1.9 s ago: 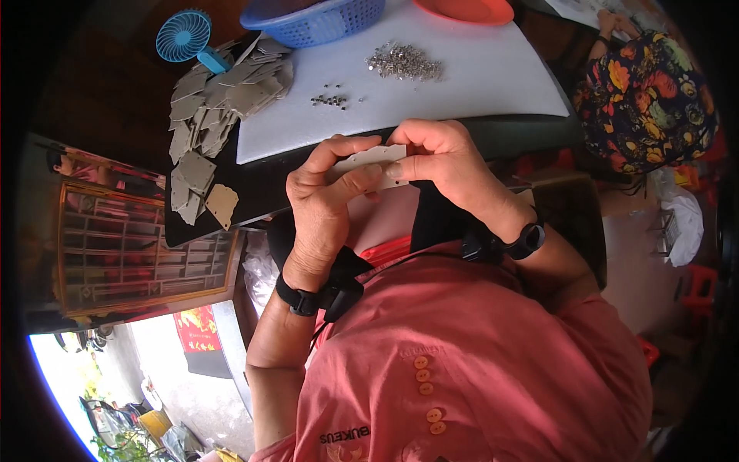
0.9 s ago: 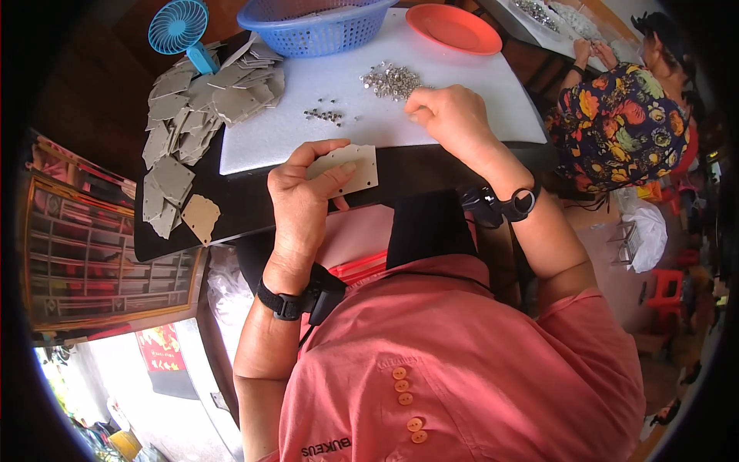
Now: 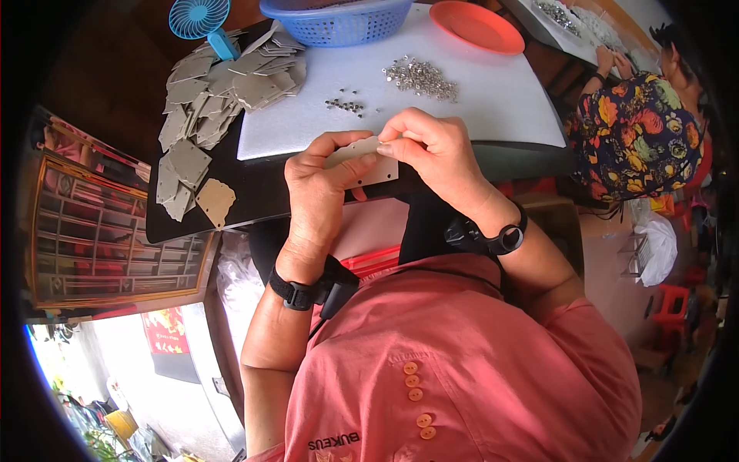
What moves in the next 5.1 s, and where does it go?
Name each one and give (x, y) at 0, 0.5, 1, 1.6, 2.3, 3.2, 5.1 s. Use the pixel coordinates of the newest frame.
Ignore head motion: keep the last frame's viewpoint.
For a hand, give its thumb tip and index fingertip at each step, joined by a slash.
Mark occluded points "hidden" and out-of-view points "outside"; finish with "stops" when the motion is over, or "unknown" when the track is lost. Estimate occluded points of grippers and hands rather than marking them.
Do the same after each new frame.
cardboard display card with holes: (365, 163) (363, 167) (363, 167) (361, 172) (371, 165) (391, 182) (402, 160)
left hand: (371, 157)/(368, 138) (372, 163)/(368, 143) (371, 161)/(369, 144) (371, 166)/(371, 150) (369, 170)/(365, 155) (399, 191)/(401, 178) (386, 161)/(381, 138)
right hand: (388, 145)/(390, 141) (383, 150)/(395, 146) (375, 148)/(388, 144) (379, 154)/(386, 145) (394, 154)/(399, 150) (414, 167)/(426, 160) (463, 110)/(465, 110)

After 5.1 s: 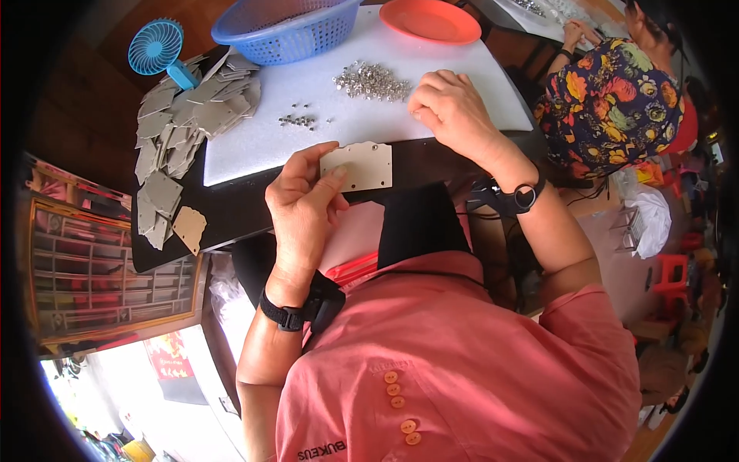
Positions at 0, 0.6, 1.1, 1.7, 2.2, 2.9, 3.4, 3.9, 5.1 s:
right hand: (419, 108)/(421, 108) (413, 114)/(414, 114) (428, 110)/(427, 109) (432, 112)/(429, 110) (426, 108)/(424, 110) (354, 146)/(358, 143) (349, 147)/(353, 137) (348, 142)/(351, 139) (409, 102)/(409, 99)

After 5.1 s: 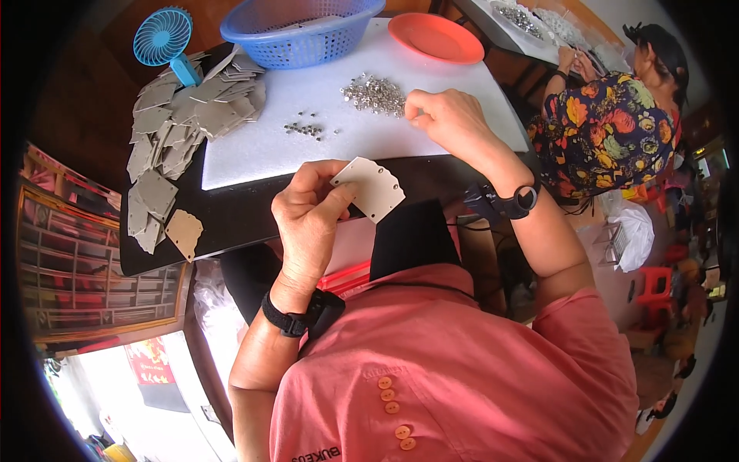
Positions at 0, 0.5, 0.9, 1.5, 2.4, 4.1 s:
right hand: (415, 117)/(416, 115) (422, 120)/(423, 115) (416, 120)/(416, 115) (415, 120)/(415, 116) (361, 153)/(362, 147) (352, 160)/(359, 156)

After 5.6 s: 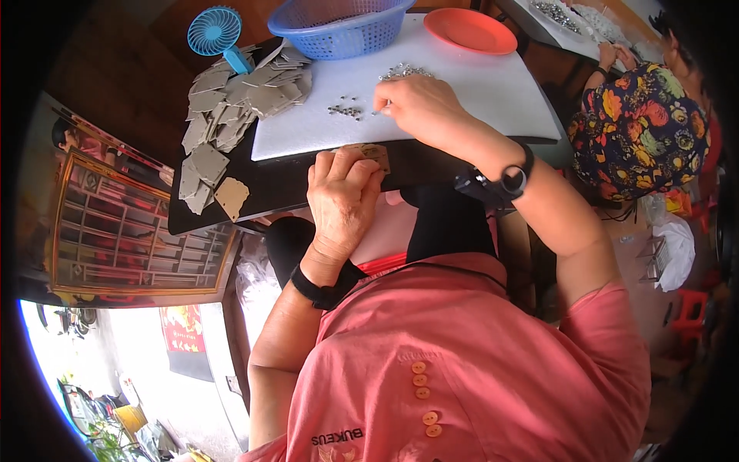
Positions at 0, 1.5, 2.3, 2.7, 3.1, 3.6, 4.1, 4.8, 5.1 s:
left hand: (378, 176)/(374, 170) (382, 196)/(383, 176) (385, 197)/(383, 175) (386, 199)/(383, 177) (385, 200)/(382, 180) (380, 200)/(381, 182) (380, 203)/(382, 181) (383, 211)/(387, 182) (382, 211)/(387, 181)
right hand: (388, 106)/(386, 107) (401, 157)/(404, 156) (387, 126)/(390, 128) (375, 113)/(373, 108) (378, 117)/(377, 113) (377, 119)/(375, 115) (380, 120)/(383, 117) (385, 146)/(388, 147) (384, 146)/(388, 146)

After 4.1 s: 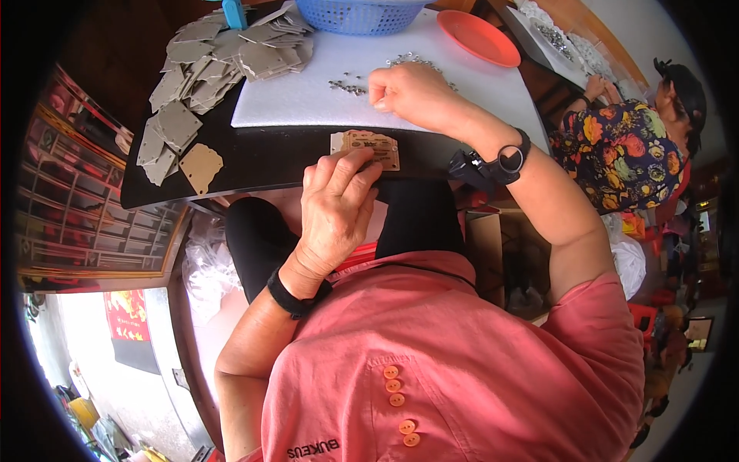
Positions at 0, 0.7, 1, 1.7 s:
right hand: (378, 104)/(381, 101) (383, 131)/(385, 133) (380, 131)/(384, 132) (371, 100)/(376, 100)

